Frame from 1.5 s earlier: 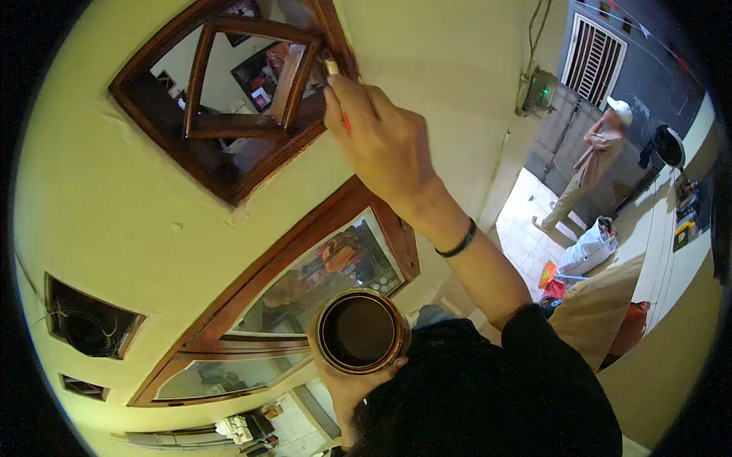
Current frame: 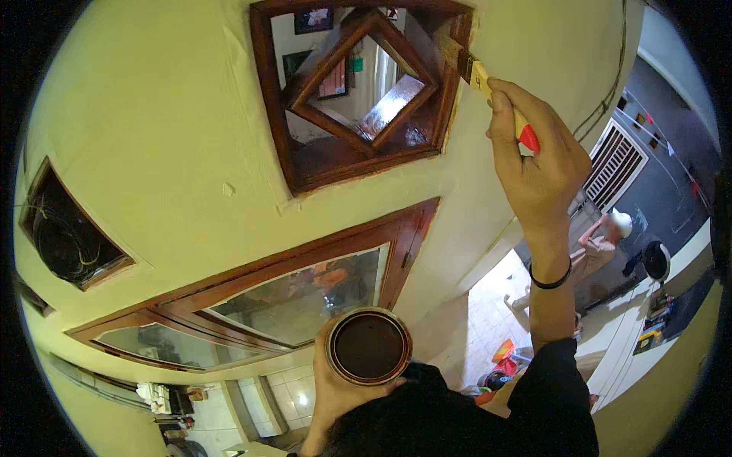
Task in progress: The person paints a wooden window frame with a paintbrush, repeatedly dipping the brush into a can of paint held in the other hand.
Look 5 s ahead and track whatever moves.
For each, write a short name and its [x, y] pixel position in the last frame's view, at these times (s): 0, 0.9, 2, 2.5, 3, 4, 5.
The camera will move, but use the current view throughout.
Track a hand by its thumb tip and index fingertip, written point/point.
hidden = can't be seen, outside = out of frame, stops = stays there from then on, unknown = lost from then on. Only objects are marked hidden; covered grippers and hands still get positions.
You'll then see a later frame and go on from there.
wooden paintbrush with red tip: [487, 91] [478, 151] [460, 177] [406, 189] [467, 182] [361, 214] [364, 195]
right hand: [494, 100]/[502, 85] [486, 184]/[495, 158] [466, 199]/[472, 177] [425, 210]/[423, 187] [479, 205]/[484, 187] [372, 239]/[378, 216] [385, 215]/[377, 190]

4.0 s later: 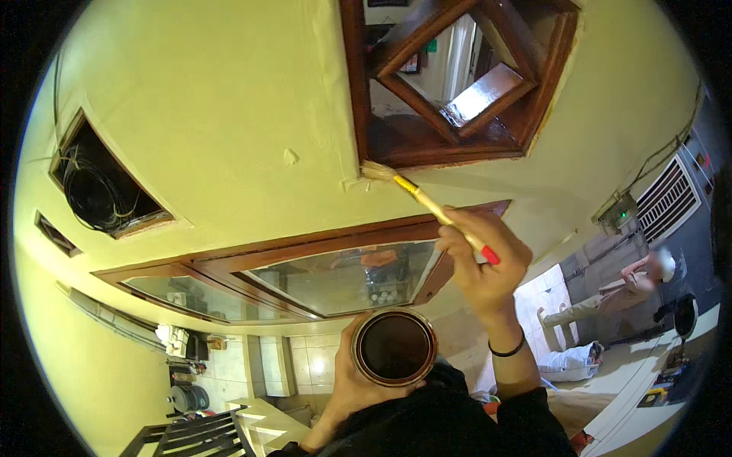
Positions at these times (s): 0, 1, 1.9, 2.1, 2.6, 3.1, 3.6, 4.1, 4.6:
wooden paintbrush with red tip: [431, 206] [440, 187] [435, 202] [458, 203] [441, 202] [538, 189] [507, 200] [539, 196] [593, 124]
open can of brown paint: [395, 347] [398, 345] [395, 347] [395, 347] [391, 344] [390, 340] [388, 341] [389, 340] [392, 333]
right hand: [437, 234]/[449, 212] [459, 213]/[457, 185] [453, 236]/[448, 208] [470, 238]/[470, 208] [462, 242]/[455, 214] [549, 224]/[550, 200] [506, 228]/[515, 212] [525, 230]/[545, 205] [587, 153]/[598, 129]

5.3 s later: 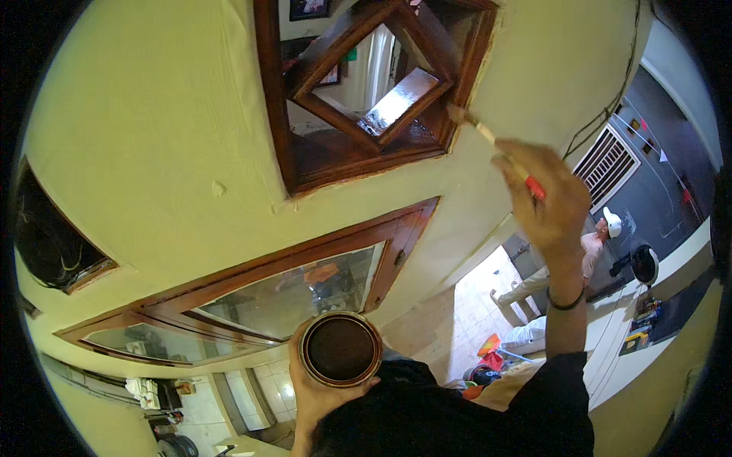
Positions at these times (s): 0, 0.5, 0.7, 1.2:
wooden paintbrush with red tip: [496, 143] [519, 106] [480, 187] [492, 272]
open can of brown paint: [340, 350] [350, 350] [357, 344] [391, 325]
left hand: [380, 385]/[311, 321] [389, 381]/[321, 321] [393, 375]/[325, 319] [419, 342]/[355, 293]
right hand: [502, 164]/[504, 143] [514, 137]/[522, 116] [478, 216]/[485, 195] [511, 282]/[503, 277]

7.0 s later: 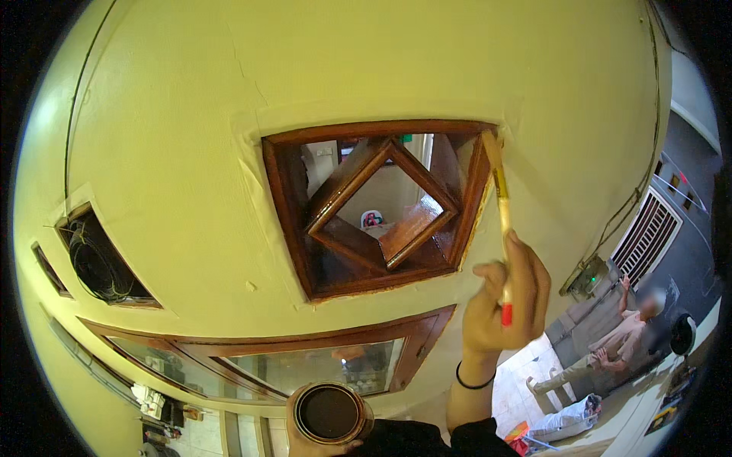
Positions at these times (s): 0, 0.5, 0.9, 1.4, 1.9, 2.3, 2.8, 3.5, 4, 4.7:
wooden paintbrush with red tip: [503, 217] [477, 203] [305, 237] [346, 263] [347, 312] [318, 243] [336, 293] [439, 363] [487, 368] [476, 309]
open can of brown paint: hidden hidden hidden [333, 419] [330, 426] [327, 429] [331, 428] [346, 427] [369, 427] [378, 433]
right hand: [486, 256]/[505, 239] [479, 245]/[490, 214] [301, 291]/[317, 257] [386, 288]/[371, 258] [366, 314]/[358, 303] [355, 270]/[346, 241] [348, 298]/[346, 278] [468, 373]/[454, 363] [517, 375]/[501, 370] [516, 331]/[501, 307]

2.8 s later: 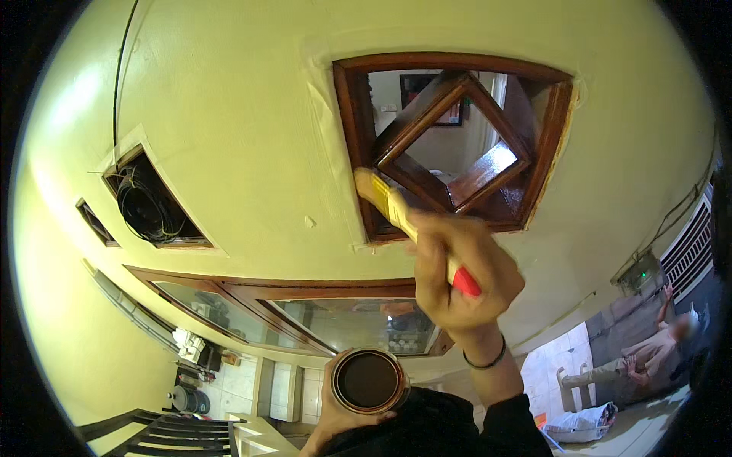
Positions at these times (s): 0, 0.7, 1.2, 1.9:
wooden paintbrush with red tip: [409, 226] [493, 328] [536, 344] [544, 271]
open can of brown paint: [369, 382] [385, 383] [408, 387] [415, 394]
left hand: [396, 416]/[351, 352] [409, 418]/[366, 353] [429, 421]/[392, 355] [442, 424]/[397, 370]
right hand: [422, 233]/[422, 212] [519, 343]/[506, 331] [562, 357]/[548, 349] [579, 302]/[567, 275]

